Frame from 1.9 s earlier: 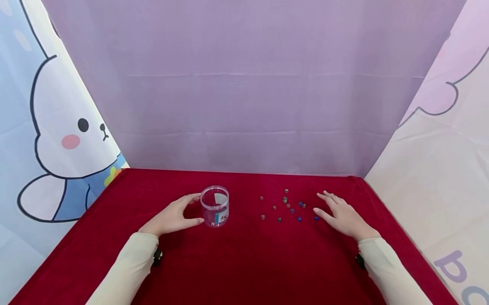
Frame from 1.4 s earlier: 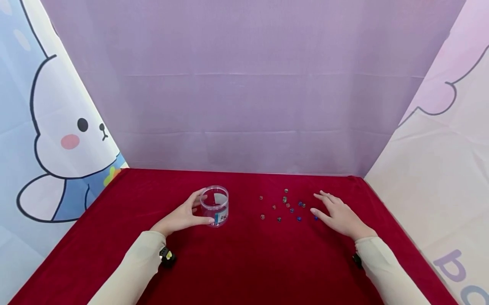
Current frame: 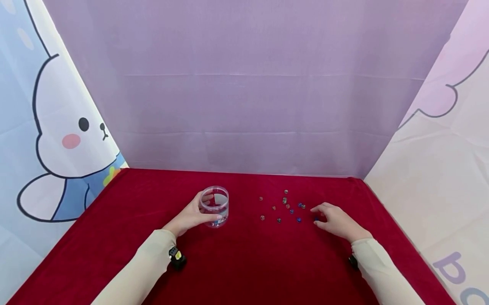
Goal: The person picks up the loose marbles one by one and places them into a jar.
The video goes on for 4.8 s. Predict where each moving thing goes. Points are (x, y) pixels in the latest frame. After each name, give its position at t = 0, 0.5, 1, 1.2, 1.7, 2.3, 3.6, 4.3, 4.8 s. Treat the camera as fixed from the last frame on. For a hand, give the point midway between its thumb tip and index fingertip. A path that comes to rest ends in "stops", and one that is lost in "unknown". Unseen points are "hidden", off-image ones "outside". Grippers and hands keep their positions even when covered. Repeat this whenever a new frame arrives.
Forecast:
dark blue glass marble: (316, 219) (315, 221) (315, 220) (315, 221) (315, 220) (311, 217) (296, 210) (286, 207) (279, 205)
right hand: (312, 218) (312, 223) (313, 223) (313, 223) (312, 222) (308, 219) (295, 213) (284, 209) (277, 208)

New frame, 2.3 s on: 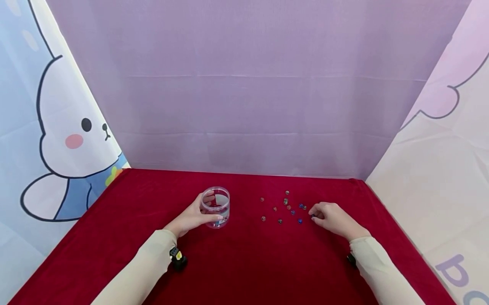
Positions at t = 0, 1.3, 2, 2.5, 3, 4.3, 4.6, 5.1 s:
dark blue glass marble: (313, 216) (298, 209) (288, 205) (280, 203) (271, 200) (245, 195) (240, 195) (231, 197)
right hand: (311, 218) (296, 212) (286, 208) (278, 206) (268, 204) (242, 199) (237, 198) (228, 199)

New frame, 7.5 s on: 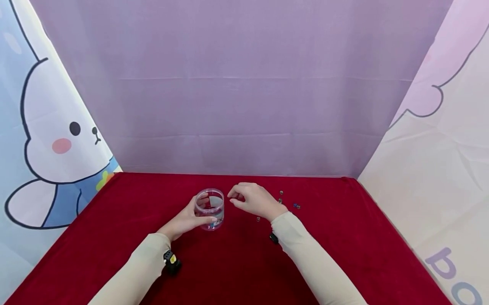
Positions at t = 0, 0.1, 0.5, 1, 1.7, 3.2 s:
right hand: (229, 201) (231, 202) (242, 205) (252, 207) (256, 215) (254, 223)

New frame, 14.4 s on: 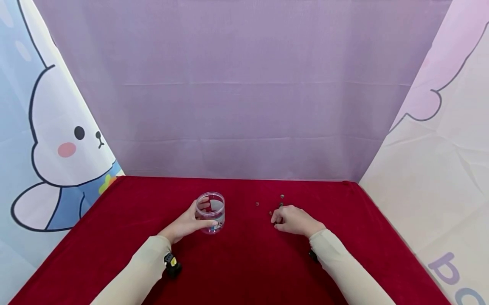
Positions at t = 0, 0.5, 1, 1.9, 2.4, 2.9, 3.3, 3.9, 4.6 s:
dark green glass marble: (275, 224) (270, 220) (265, 216) (247, 211) (240, 208) (231, 205) (226, 203) (222, 202) (217, 201)
right hand: (272, 226) (268, 223) (262, 219) (244, 214) (236, 211) (229, 208) (224, 206) (220, 205) (215, 204)

